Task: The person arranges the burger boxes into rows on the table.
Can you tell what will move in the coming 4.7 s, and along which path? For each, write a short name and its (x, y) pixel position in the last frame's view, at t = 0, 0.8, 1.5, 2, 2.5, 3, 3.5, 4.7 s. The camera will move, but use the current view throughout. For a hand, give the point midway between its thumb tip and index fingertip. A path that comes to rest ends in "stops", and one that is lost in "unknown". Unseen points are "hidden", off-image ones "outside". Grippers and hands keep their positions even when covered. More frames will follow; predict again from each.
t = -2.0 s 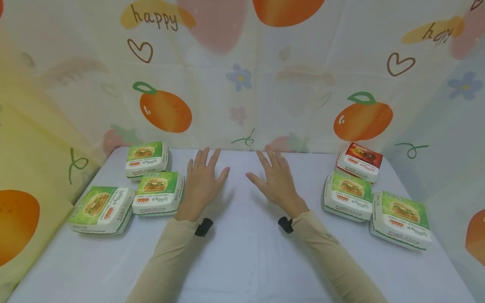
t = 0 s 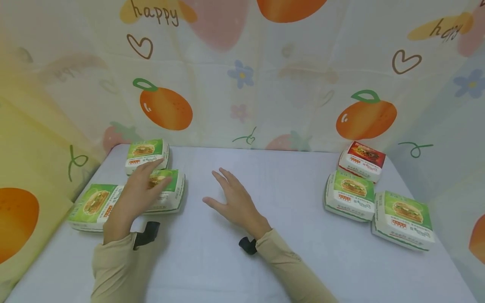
green and white burger box: (161, 191) (161, 191) (160, 190) (166, 189) (179, 185) (190, 182) (197, 179) (205, 170)
left hand: (164, 168) (159, 177) (159, 182) (158, 185) (169, 182) (179, 181) (182, 180) (186, 176)
right hand: (205, 184) (182, 196) (174, 200) (181, 194) (192, 191) (204, 189) (209, 186) (217, 180)

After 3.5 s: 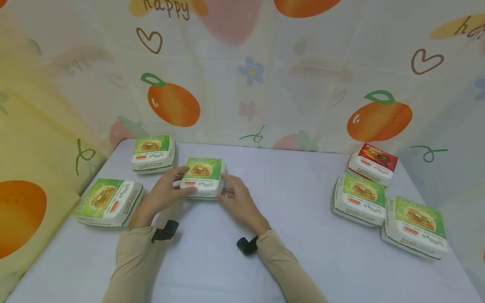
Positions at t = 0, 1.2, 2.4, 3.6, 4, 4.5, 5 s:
green and white burger box: (203, 178) (212, 168) (218, 160) stops
left hand: (188, 178) (192, 173) (198, 173) (198, 173) (197, 174) (193, 172) (185, 168)
right hand: (215, 184) (223, 178) (226, 177) (224, 177) (224, 178) (226, 177) (230, 173)

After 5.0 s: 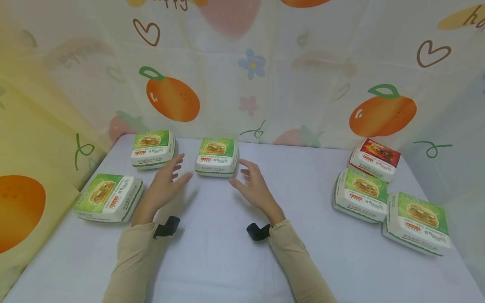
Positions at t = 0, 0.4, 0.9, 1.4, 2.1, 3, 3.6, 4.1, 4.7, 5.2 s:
right hand: (230, 169) (222, 171) (201, 171) (182, 165) (173, 156) (164, 156) (164, 160) (165, 159) (168, 155) (176, 155)

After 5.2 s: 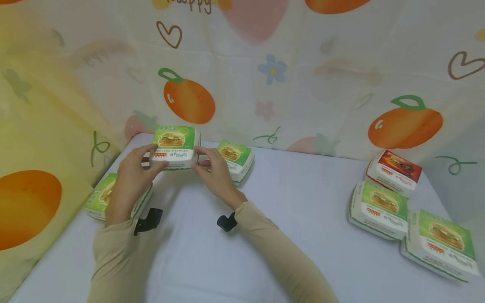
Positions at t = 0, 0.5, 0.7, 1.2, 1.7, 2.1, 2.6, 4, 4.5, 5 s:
green and white burger box: (174, 147) (181, 156) (184, 161) (194, 176) (202, 192) (209, 203) (215, 210) stops
left hand: (159, 154) (164, 165) (167, 171) (176, 189) (184, 203) (190, 213) (196, 219) (196, 177) (202, 167) (201, 182)
right hand: (190, 158) (196, 168) (200, 174) (209, 192) (217, 208) (223, 221) (226, 229) (240, 176) (239, 170) (235, 179)

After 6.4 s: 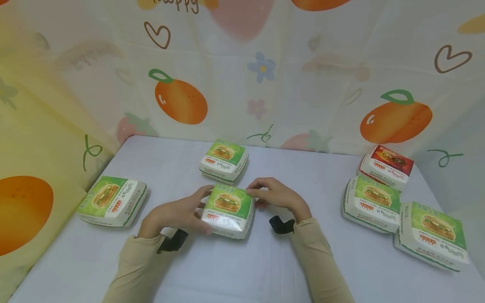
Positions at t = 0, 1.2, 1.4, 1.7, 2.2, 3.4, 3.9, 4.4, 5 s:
green and white burger box: (228, 211) (268, 195) (273, 190) (275, 185) (277, 176) (278, 167) stops
left hand: (211, 206) (248, 197) (253, 192) (256, 186) (257, 179) (261, 169) (260, 168) (257, 167) (226, 160)
right hand: (243, 192) (281, 182) (286, 177) (289, 170) (290, 165) (288, 169) stops

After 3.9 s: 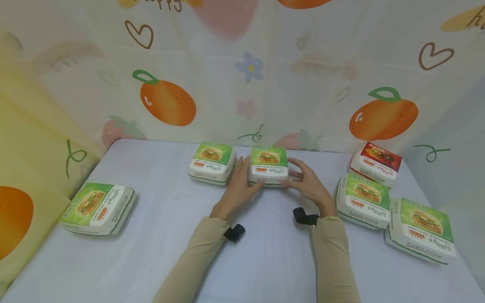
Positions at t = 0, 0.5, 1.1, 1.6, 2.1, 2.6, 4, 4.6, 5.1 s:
left hand: (251, 169) (248, 168) (216, 161) (208, 167) (208, 166) (208, 166) (205, 163) stops

